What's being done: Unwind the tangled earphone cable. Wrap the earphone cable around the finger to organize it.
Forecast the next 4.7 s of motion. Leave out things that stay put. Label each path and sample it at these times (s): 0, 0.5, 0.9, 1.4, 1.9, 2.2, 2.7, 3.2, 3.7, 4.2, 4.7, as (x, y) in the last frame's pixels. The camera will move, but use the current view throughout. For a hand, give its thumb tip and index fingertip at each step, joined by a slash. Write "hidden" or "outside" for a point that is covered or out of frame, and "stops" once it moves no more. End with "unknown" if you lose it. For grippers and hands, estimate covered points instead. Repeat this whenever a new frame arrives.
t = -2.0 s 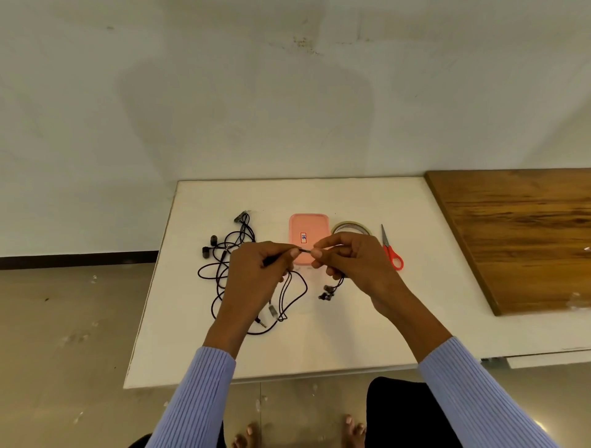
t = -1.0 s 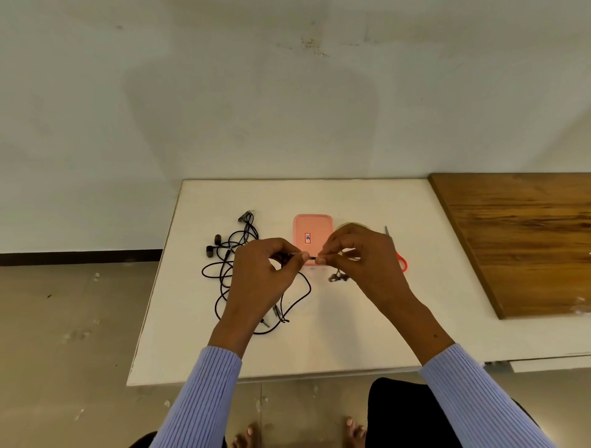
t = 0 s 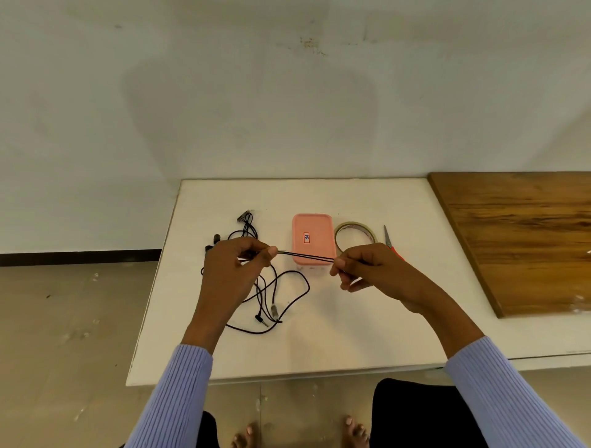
black wired earphones: (284, 275) (286, 290) (288, 290) (270, 289) (274, 293) (285, 290) (294, 289) (290, 286) (297, 290) (293, 294) (277, 290)
left hand: (273, 246)/(274, 253) (275, 251)/(277, 251) (262, 254)/(261, 271) (247, 263)/(251, 276) (236, 268)/(237, 274) (278, 264)/(266, 264) (287, 266)/(285, 268) (269, 241)/(259, 264) (285, 265)/(301, 265) (288, 277)/(293, 237) (269, 266)/(252, 228)
right hand: (337, 259)/(330, 275) (344, 269)/(342, 272) (347, 278)/(349, 265) (259, 305)/(270, 305) (299, 270)/(300, 277) (330, 246)/(318, 252) (312, 235)/(319, 238) (282, 263)/(278, 263) (290, 253)/(286, 252) (295, 267)/(286, 272) (265, 292)/(261, 288)

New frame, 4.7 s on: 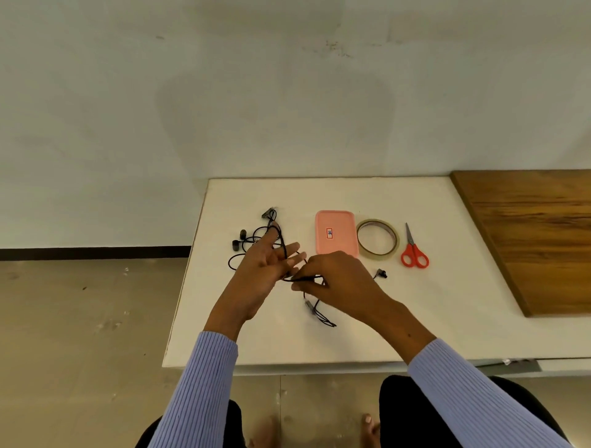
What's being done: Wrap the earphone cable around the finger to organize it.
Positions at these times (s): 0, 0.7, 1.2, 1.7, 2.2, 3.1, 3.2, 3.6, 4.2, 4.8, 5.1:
black wired earphones: (303, 282) (314, 282) (316, 284) (313, 281) (294, 257) (305, 287) (309, 290) (312, 285) (301, 250) (289, 273) (302, 289)
left hand: (296, 258)/(279, 223) (315, 308)/(335, 268) (317, 309)/(344, 266) (316, 297)/(345, 257) (293, 239)/(274, 217) (306, 298)/(313, 259) (309, 305)/(326, 268) (315, 301)/(339, 262) (305, 248)/(315, 222) (297, 276)/(297, 244) (306, 303)/(323, 267)
right hand: (292, 283)/(288, 280) (319, 264)/(315, 257) (326, 260)/(322, 253) (327, 247)/(321, 245) (293, 267)/(291, 274) (316, 265)/(312, 258) (316, 262)/(311, 255) (325, 250)/(321, 241) (318, 256)/(313, 271) (303, 273)/(300, 270) (313, 263)/(309, 256)

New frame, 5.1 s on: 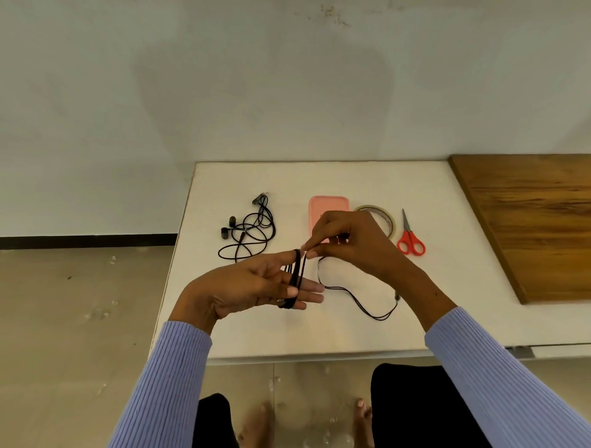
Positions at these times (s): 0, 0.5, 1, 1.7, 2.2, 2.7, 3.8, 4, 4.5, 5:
black wired earphones: (295, 279) (296, 241) (279, 243) (303, 281) (285, 237) (272, 236) (300, 281) (293, 245) (277, 237) (292, 265)
left hand: (298, 294)/(317, 255) (300, 252)/(322, 217) (290, 241)/(281, 228) (303, 297)/(339, 258) (286, 244)/(305, 211) (283, 238)/(260, 220) (296, 299)/(334, 260) (295, 258)/(318, 220) (285, 246)/(285, 240) (297, 277)/(310, 270)
right hand: (306, 252)/(301, 244) (312, 229)/(303, 228) (285, 265)/(286, 267) (316, 245)/(310, 235) (306, 240)/(295, 235) (288, 257)/(285, 262) (330, 226)/(326, 222) (312, 232)/(306, 235) (285, 264)/(281, 267) (298, 259)/(307, 232)

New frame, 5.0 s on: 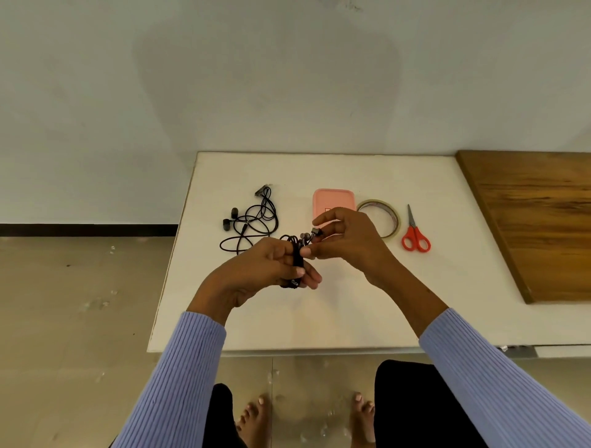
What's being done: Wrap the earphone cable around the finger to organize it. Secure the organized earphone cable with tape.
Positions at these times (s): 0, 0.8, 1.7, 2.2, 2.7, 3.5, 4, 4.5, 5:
black wired earphones: (296, 259) (297, 239) (288, 235) (293, 235) (288, 223) (292, 224) (296, 229) (315, 246) (316, 225)
roll of clear tape: (378, 219) (378, 219) (378, 219) (378, 219) (378, 219) (378, 219) (378, 219) (385, 252) (347, 238)
left hand: (301, 271)/(315, 264) (296, 246)/(311, 231) (299, 249)/(310, 239) (300, 241)/(313, 240) (298, 223)/(307, 219) (298, 224)/(312, 226) (294, 220)/(306, 225) (317, 236)/(331, 243) (318, 215)/(332, 220)
right hand: (302, 253)/(312, 226) (311, 238)/(301, 234) (292, 238)/(289, 243) (303, 242)/(298, 239) (302, 229)/(292, 217) (306, 231)/(300, 218) (363, 218)/(359, 215) (389, 269)/(377, 259) (344, 274)/(340, 257)

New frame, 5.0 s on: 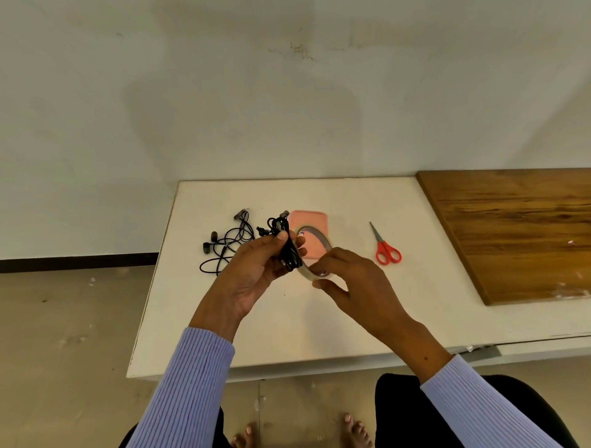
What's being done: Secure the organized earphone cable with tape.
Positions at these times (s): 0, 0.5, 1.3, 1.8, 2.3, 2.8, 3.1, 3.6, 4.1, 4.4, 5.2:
black wired earphones: (284, 242) (284, 250) (284, 251) (280, 245) (283, 248) (280, 250) (248, 236) (268, 241) (292, 245) (282, 238) (271, 232)
roll of clear tape: (313, 252) (311, 270) (297, 278) (292, 280) (290, 282) (286, 285) (266, 268) (321, 290) (295, 276) (297, 265) (293, 278)
left hand: (287, 233)/(298, 236) (287, 241)/(299, 246) (287, 243)/(300, 248) (284, 239)/(298, 242) (285, 242)/(299, 248) (284, 244)/(297, 251) (249, 231)/(264, 233) (269, 235)/(285, 236) (296, 239)/(310, 245) (285, 231)/(302, 234) (274, 224)/(290, 230)
right hand: (314, 286)/(309, 270) (315, 246)/(306, 235) (306, 266)/(312, 255) (315, 252)/(307, 248) (315, 249)/(308, 255) (306, 254)/(306, 256) (324, 249)/(320, 251) (307, 253)/(307, 252) (309, 233)/(308, 234) (303, 229)/(304, 230) (301, 265)/(295, 242)

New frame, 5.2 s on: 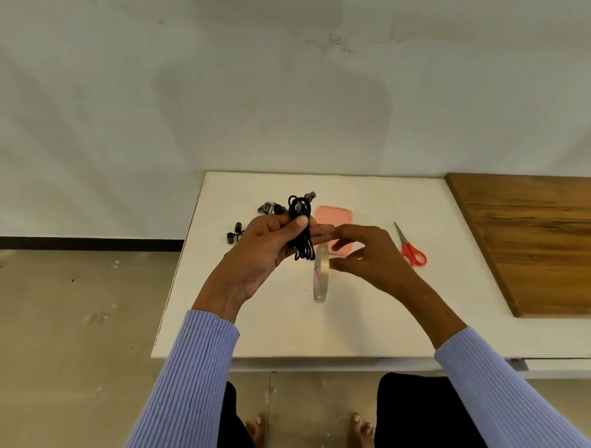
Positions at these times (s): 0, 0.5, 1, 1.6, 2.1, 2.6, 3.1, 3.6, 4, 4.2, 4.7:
black wired earphones: (301, 226) (294, 215) (331, 214) (334, 215) (335, 218) (338, 220) (340, 221) (347, 221) (349, 221) (348, 221) (340, 221)
roll of clear tape: (321, 273) (332, 280) (345, 280) (353, 269) (341, 275) (351, 276) (351, 278) (351, 280) (356, 280) (356, 276) (352, 269)
red-handled scissors: (408, 248) (408, 248) (408, 248) (401, 274) (395, 275) (382, 279) (393, 275) (412, 287) (393, 289) (383, 282) (375, 277)
left hand: (305, 218)/(321, 225) (297, 207)/(311, 212) (335, 208)/(355, 212) (340, 210)/(359, 213) (339, 213)/(357, 214) (341, 213)/(361, 215) (343, 216)/(361, 215) (350, 215)/(368, 217) (351, 216)/(368, 218) (351, 215)/(368, 218) (344, 216)/(362, 215)
right hand: (327, 261)/(322, 238) (335, 267)/(329, 263) (369, 272)/(365, 266) (379, 288)/(377, 287) (391, 290)/(389, 286) (383, 289)/(389, 279) (388, 283)/(391, 283) (391, 285)/(357, 296) (393, 274)/(329, 289) (385, 271)/(323, 282) (371, 269)/(328, 283)

